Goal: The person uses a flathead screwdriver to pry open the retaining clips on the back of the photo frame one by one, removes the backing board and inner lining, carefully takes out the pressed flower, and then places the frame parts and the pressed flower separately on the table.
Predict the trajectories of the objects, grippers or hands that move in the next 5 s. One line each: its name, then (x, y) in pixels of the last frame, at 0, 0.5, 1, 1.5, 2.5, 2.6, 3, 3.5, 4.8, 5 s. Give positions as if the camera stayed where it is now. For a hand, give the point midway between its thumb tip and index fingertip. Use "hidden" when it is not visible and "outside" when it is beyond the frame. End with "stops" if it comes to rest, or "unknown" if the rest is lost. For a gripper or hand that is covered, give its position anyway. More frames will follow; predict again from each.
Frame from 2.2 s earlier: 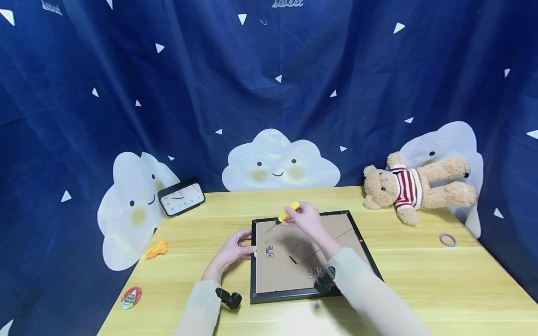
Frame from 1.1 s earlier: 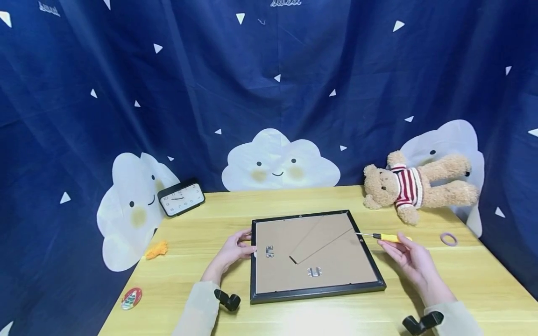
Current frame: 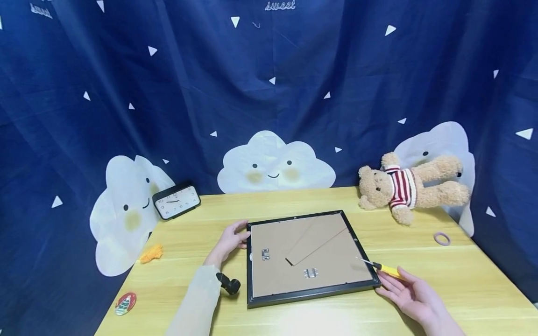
yellow-handled screwdriver: (382, 268) (373, 240) (354, 220) (347, 225) (332, 233) (330, 231) (361, 229) (381, 241) (389, 247) (395, 248)
black photo frame: (305, 256) (299, 256) (294, 265) (297, 274) (299, 263) stops
brown backing board: (305, 254) (299, 255) (294, 264) (297, 274) (299, 262) stops
left hand: (247, 228) (238, 242) (242, 260) (254, 257) (253, 254) (253, 251) stops
right hand: (392, 270) (382, 242) (362, 222) (354, 227) (342, 232) (341, 230) (371, 230) (393, 242) (396, 261) (401, 262)

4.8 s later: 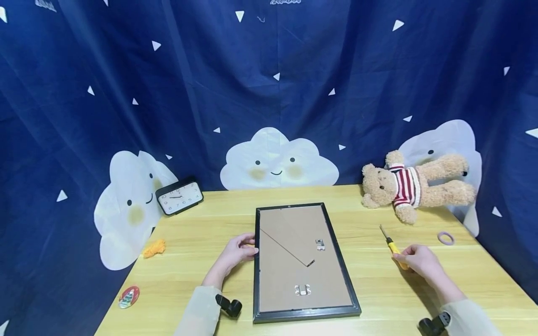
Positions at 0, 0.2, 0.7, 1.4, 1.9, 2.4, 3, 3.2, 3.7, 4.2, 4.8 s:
right hand: (399, 260) (404, 261) (408, 259) (361, 241) (331, 235) (326, 235) (327, 235) (328, 238) (324, 240) stops

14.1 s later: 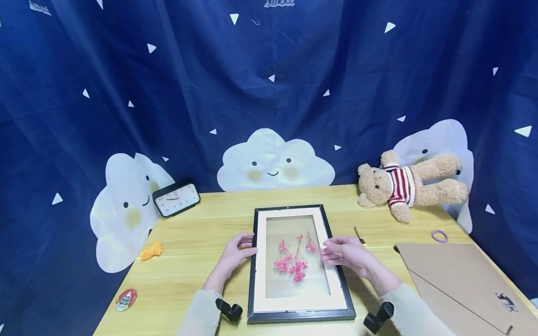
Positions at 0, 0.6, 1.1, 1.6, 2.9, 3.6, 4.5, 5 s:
cream rectangular mat liner: (296, 259) (296, 259) (296, 259) (296, 259) (294, 259) (294, 258) (291, 255) (291, 246)
right hand: (324, 248) (306, 253) (277, 268) (269, 270) (261, 273) (261, 277) (287, 260) (325, 243)

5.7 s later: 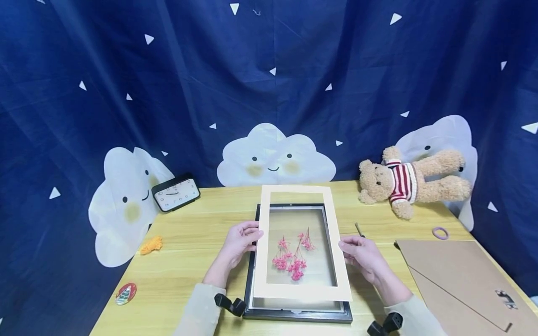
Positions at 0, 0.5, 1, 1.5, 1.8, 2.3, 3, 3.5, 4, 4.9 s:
cream rectangular mat liner: (300, 240) (248, 236) (203, 243) (208, 245) stops
pink pressed flower sprig: (307, 242) (307, 242) (307, 242) (307, 242) (307, 242) (307, 242) (306, 243) (306, 243) (327, 237) (356, 269)
left hand: (260, 230) (210, 228) (166, 238) (170, 240) (171, 240) (221, 238) (254, 248) stops
right hand: (337, 244) (330, 241) (342, 243) (344, 244) (345, 244) (328, 239) (307, 241) (306, 244) (327, 235) (357, 263)

